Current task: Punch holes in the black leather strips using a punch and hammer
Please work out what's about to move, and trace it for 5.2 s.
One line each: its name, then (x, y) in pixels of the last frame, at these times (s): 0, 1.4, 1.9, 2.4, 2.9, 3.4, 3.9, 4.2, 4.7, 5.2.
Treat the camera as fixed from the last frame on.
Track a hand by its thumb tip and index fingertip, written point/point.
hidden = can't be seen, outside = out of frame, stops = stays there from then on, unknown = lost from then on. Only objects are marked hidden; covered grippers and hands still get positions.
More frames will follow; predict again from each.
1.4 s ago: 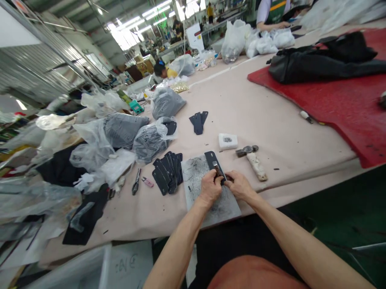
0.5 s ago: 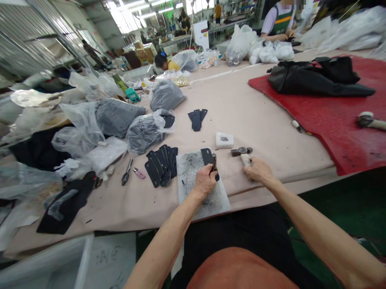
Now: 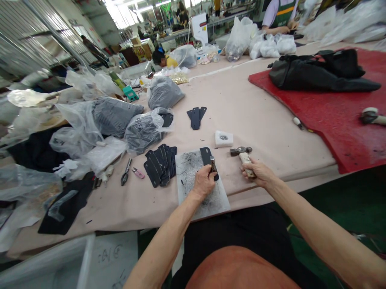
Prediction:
ball-peen hammer with wrapped handle: (245, 159) (269, 68) (232, 127) (215, 154) (241, 160) stops
metal hole punch: (213, 166) (212, 167) (212, 167) (212, 169) (210, 165) (200, 161) (188, 164) (188, 168) stops
black leather strip: (206, 157) (206, 157) (206, 157) (206, 157) (206, 157) (207, 161) (209, 165) (210, 164) (214, 165) (216, 164)
left hand: (213, 173)/(213, 175) (211, 174)/(213, 175) (212, 174)/(213, 176) (211, 174)/(214, 174) (211, 174)/(213, 174) (208, 168)/(210, 167) (193, 172)/(189, 177) (212, 181)/(213, 175) (216, 185)/(218, 175) (216, 183)/(218, 177)
right hand: (243, 166)/(243, 160) (259, 135)/(280, 65) unknown

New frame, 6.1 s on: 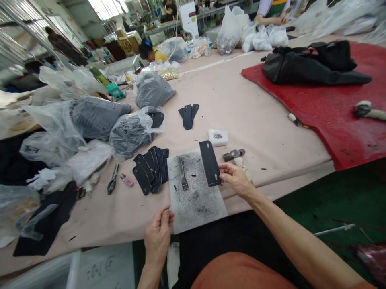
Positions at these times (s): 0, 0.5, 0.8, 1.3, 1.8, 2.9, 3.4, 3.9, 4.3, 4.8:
black leather strip: (210, 164) (189, 165) (195, 183) (187, 196) (197, 167) hidden hidden hidden hidden hidden
black leather strip: hidden hidden hidden hidden (140, 182) (140, 182) (136, 179) (126, 182) (198, 169) (212, 180)
left hand: (167, 211)/(170, 209) (166, 221)/(168, 219) (197, 190)/(202, 185) (182, 191)/(186, 189) (176, 179)/(176, 180) (175, 181)/(179, 180) unknown
right hand: (219, 176)/(216, 169) (210, 178)/(209, 176) (204, 183)/(205, 178) (210, 201)/(211, 198) (214, 176)/(213, 177) (168, 152)/(167, 153) (141, 194)/(142, 181) (138, 183)/(140, 183) (201, 175)/(208, 178) (220, 184)/(218, 185)

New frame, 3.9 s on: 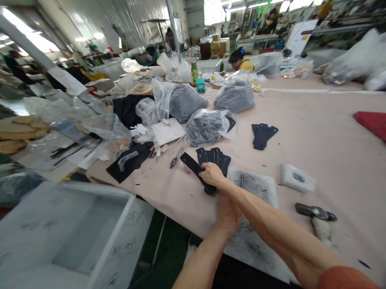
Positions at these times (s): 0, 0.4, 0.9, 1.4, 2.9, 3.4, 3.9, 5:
metal hole punch: (242, 181) (242, 181) (242, 181) (242, 181) (240, 183) (263, 177) (257, 181) (276, 187)
black leather strip: (193, 165) (278, 202) (293, 226) (279, 218) (282, 215) (273, 218) (272, 219) (274, 222)
left hand: (239, 193)/(241, 190) (240, 190)/(241, 193) (264, 204)/(267, 204) (274, 195)/(276, 189) (251, 196)/(242, 197) (280, 192)/(277, 189) (272, 191)/(272, 191) unknown
right hand: (202, 173)/(202, 174) (281, 212)/(288, 221) (313, 243)/(299, 237) (286, 227)/(285, 230) (288, 211)/(281, 201) (280, 211)/(275, 200) (279, 212)/(276, 199) (296, 187)/(289, 193)

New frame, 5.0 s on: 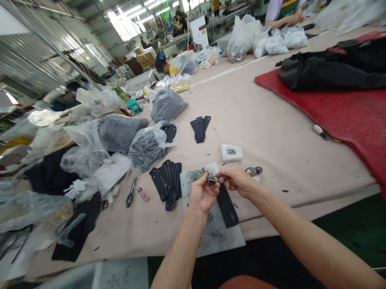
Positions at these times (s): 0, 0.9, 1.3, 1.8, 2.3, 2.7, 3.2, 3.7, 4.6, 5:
metal hole punch: (210, 177) (242, 127) (239, 138) (235, 139) (232, 153) (212, 184) (221, 183) (209, 191) (200, 187) (202, 175)
black leather strip: (227, 206) (227, 206) (227, 206) (227, 206) (222, 202) (223, 212) (223, 212) (223, 212) (225, 202) (225, 202)
right hand: (219, 171)/(218, 178) (232, 133)/(235, 134) (231, 142)/(232, 143) (230, 146)/(232, 149) (225, 158)/(230, 165) (217, 197)/(224, 203) (221, 193)/(232, 201) (212, 202)/(222, 211) (229, 191)/(228, 186) (225, 192)/(223, 182)

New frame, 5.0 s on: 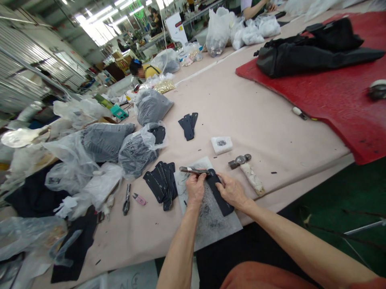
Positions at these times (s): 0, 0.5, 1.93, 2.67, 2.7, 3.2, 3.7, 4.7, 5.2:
ball-peen hammer with wrapped handle: (245, 169) (245, 169) (245, 167) (238, 138) (239, 131) (223, 71) (238, 128) (246, 159) (246, 159)
metal hole punch: (194, 170) (199, 172) (207, 167) (209, 167) (209, 167) (209, 166) (209, 166) (203, 165) (195, 174)
left hand: (204, 173)/(204, 170) (207, 174)/(208, 171) (212, 173)/(214, 170) (210, 174)/(212, 173) (210, 174)/(212, 173) (210, 174)/(212, 173) (210, 174)/(212, 173) (207, 170)/(209, 170) (203, 178)/(205, 175)
right hand: (218, 183)/(216, 174) (218, 184)/(216, 175) (248, 174)/(252, 166) (242, 159)/(244, 137) (241, 157)/(243, 131) (227, 151)/(214, 97) unknown

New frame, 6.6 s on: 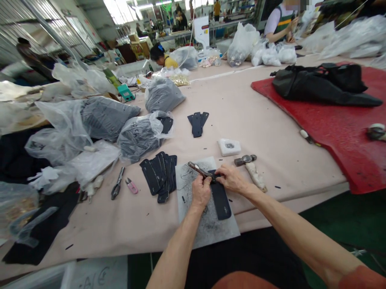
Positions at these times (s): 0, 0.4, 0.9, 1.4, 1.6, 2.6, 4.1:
metal hole punch: (200, 170) (200, 170) (201, 170) (202, 170) (200, 170) (203, 176) (207, 185)
black leather strip: (220, 197) (220, 194) (220, 194) (221, 193) (220, 194) (216, 178) (215, 173)
left hand: (209, 177)/(210, 177) (209, 177)/(211, 176) (209, 177)/(210, 176) (210, 177)/(211, 177) (210, 175)/(210, 175) (213, 181)/(215, 180) (218, 188)/(219, 185)
right hand: (219, 177)/(217, 176) (228, 170)/(225, 171) (237, 185)/(239, 189) (228, 198)/(233, 202) (226, 196)/(229, 197) (223, 200)/(220, 181) (221, 195)/(220, 179)

